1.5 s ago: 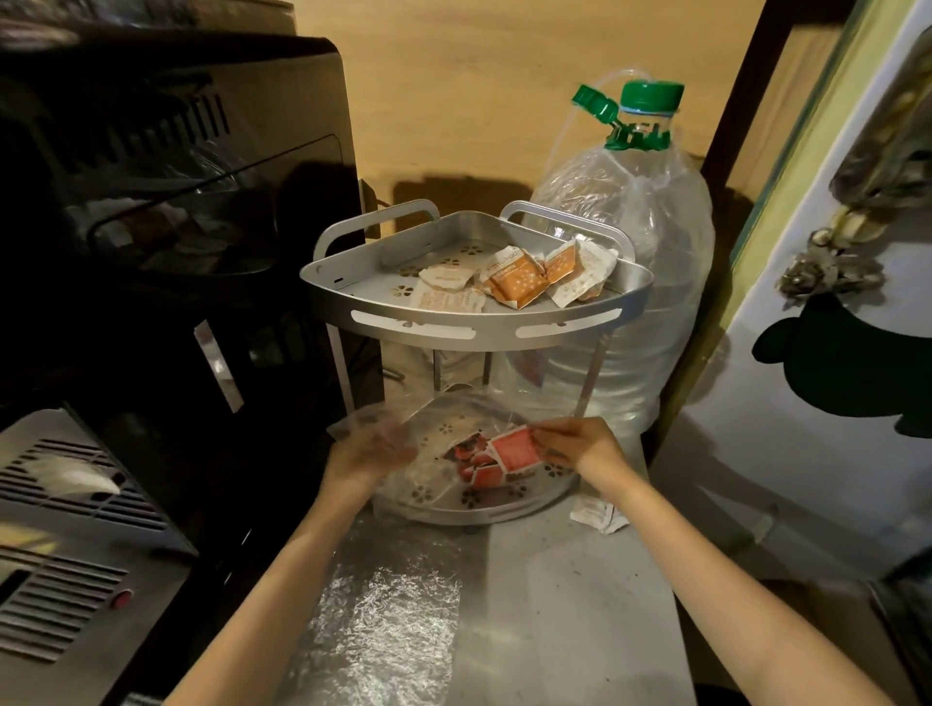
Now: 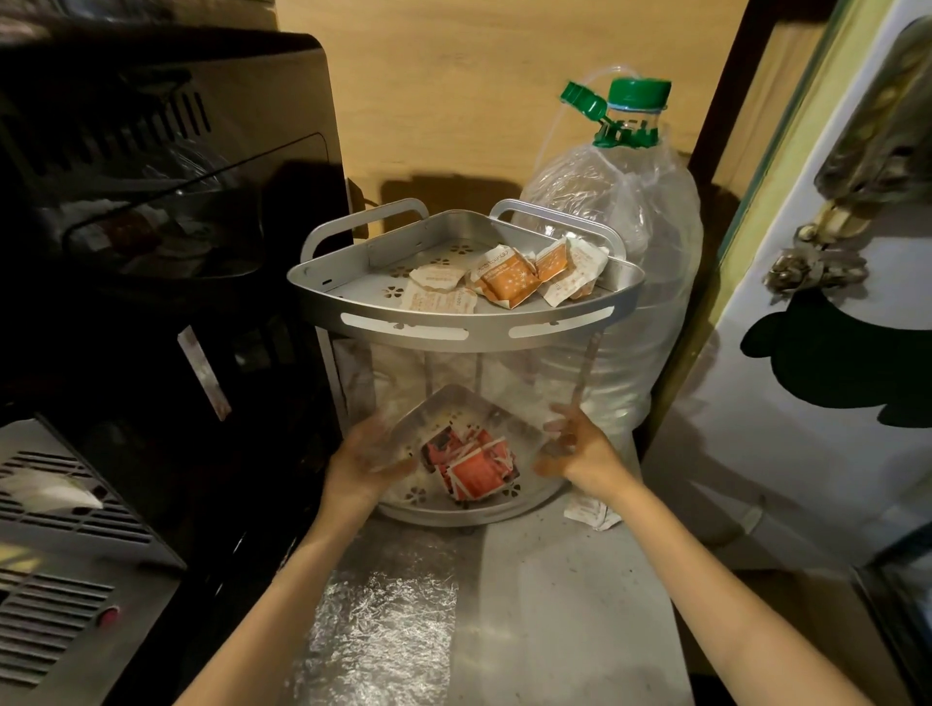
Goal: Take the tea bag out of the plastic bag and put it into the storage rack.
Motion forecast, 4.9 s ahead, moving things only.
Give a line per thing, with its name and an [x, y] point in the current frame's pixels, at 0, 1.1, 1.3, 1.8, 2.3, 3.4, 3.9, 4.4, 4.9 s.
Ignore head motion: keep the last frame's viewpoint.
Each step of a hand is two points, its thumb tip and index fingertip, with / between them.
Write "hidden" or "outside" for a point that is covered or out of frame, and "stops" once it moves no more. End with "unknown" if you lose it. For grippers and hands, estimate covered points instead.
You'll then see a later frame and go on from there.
clear plastic bag: [459, 415] [480, 396] [486, 408] [505, 463] [565, 618] [492, 571] [513, 589] outside outside
left hand: [410, 461]/[390, 422] [375, 409]/[374, 396] [380, 433]/[381, 421] [398, 498]/[420, 496] [439, 531]/[426, 489] [480, 518]/[400, 386] [436, 571]/[439, 537] [319, 619]/[332, 545] [396, 638]/[388, 578]
right hand: [530, 466]/[542, 409] [549, 412]/[558, 405] [571, 425]/[573, 409] [638, 491]/[627, 491] [679, 562]/[721, 514] [591, 534]/[573, 514] [584, 549]/[578, 530] [477, 627]/[476, 625] [414, 672]/[446, 632]

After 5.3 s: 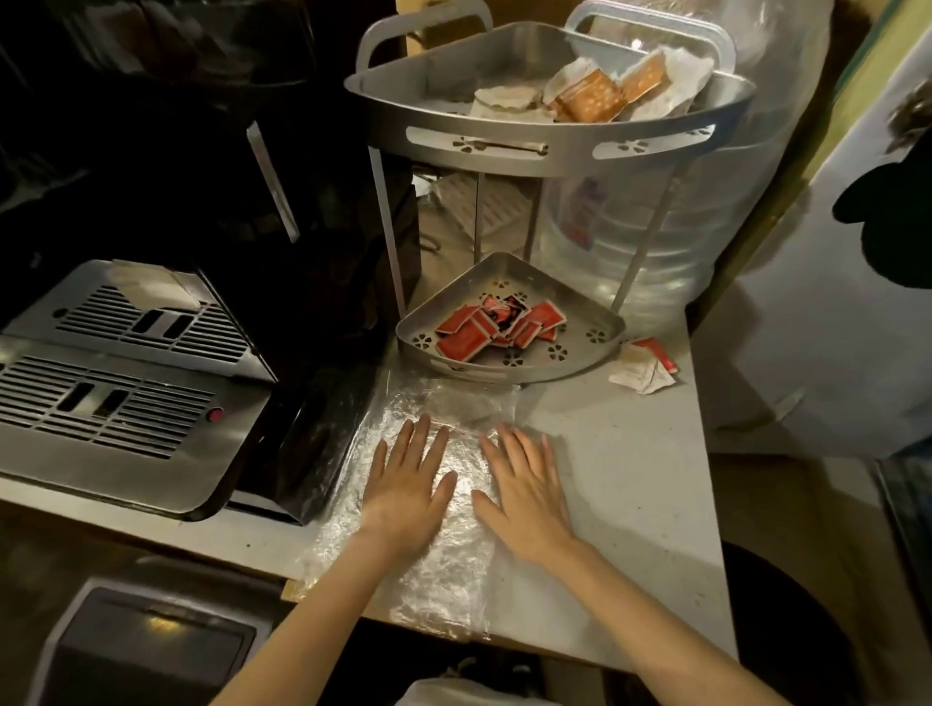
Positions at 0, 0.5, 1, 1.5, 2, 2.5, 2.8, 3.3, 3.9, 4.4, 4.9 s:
clear plastic bag: [434, 507] [465, 378] stops
white tea packets: [641, 370] [641, 370] [641, 370] [642, 368] [724, 287] [623, 23] [572, 106] [551, 113] stops
left hand: [452, 467]/[439, 421] [464, 443]/[448, 412] [633, 382]/[638, 361] [648, 363]/[638, 365] [728, 303]/[723, 280] [607, 44]/[610, 1] [557, 107]/[556, 107] [755, 89]/[775, 57] [667, 371]/[672, 339] [643, 393]/[647, 352] [662, 374]/[659, 333]
right hand: [472, 485]/[481, 427] [515, 445]/[503, 422] [667, 383]/[674, 363] [652, 386]/[653, 383] [738, 284]/[732, 280] [636, 36]/outside [596, 115]/[599, 103] [742, 58]/[741, 3] [671, 367]/[686, 345] [661, 372]/[668, 364] [655, 363]/[653, 349]

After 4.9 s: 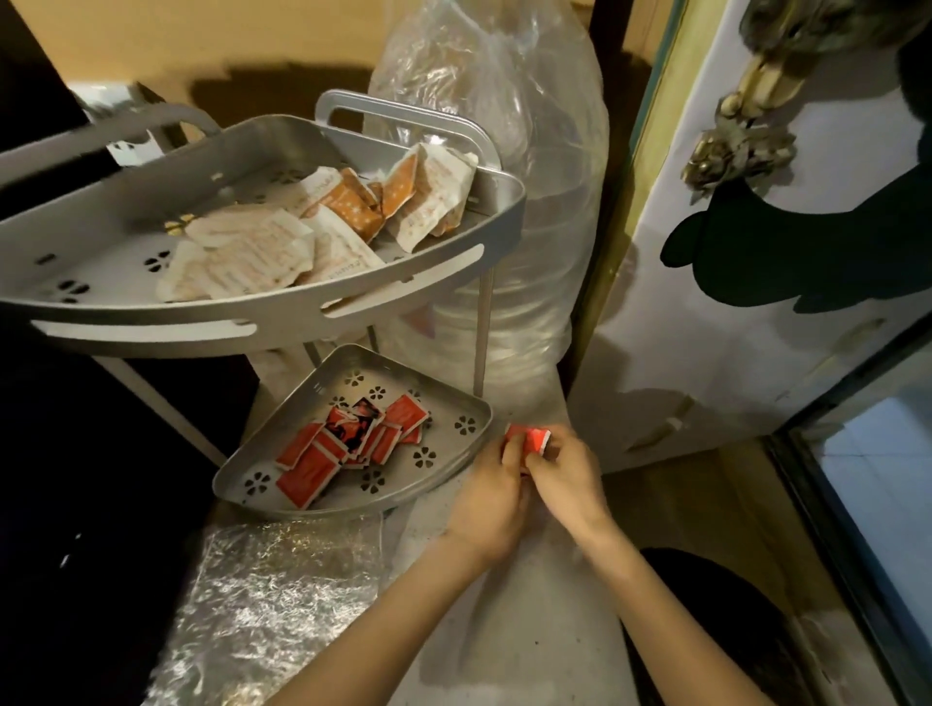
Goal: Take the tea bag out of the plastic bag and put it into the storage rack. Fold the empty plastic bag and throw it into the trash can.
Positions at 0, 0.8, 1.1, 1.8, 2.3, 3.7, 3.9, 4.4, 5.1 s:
clear plastic bag: [269, 611] [269, 611] [269, 611] [269, 611] outside outside outside outside outside
crinkled clear plastic bag: hidden hidden hidden hidden hidden [361, 626] outside outside [406, 616]
red tea bag: [530, 440] [403, 440] [404, 452] [395, 461] stops
left hand: [533, 469]/[523, 418] [396, 430]/[401, 418] [386, 438]/[386, 414] [248, 621]/[227, 577] [247, 686]/[228, 626] [239, 652]/[271, 609] [215, 701]/[249, 672] outside [358, 649]/[371, 620]
right hand: [526, 451]/[520, 439] [406, 418]/[401, 406] [409, 437]/[408, 430] [355, 604]/[385, 551] [321, 671]/[357, 585] [472, 597]/[442, 566] [489, 558]/[474, 590] [421, 583]/[394, 568] [462, 612]/[441, 589]

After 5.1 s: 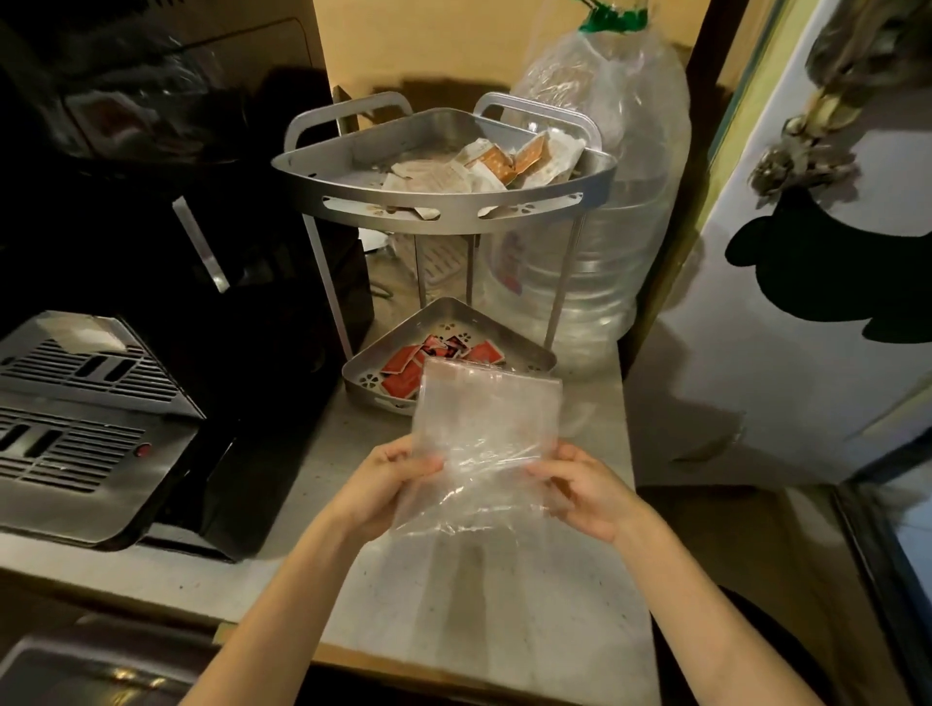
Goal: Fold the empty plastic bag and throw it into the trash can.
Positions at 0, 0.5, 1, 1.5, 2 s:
clear plastic bag: [481, 454] [447, 523] [277, 664] outside outside
crinkled clear plastic bag: [481, 459] [448, 526] [262, 678] outside outside
left hand: [446, 469]/[456, 456] [373, 524]/[406, 526] outside/[193, 650] outside outside
right hand: [521, 467]/[508, 448] [474, 489]/[455, 457] [293, 628]/[279, 604] outside outside

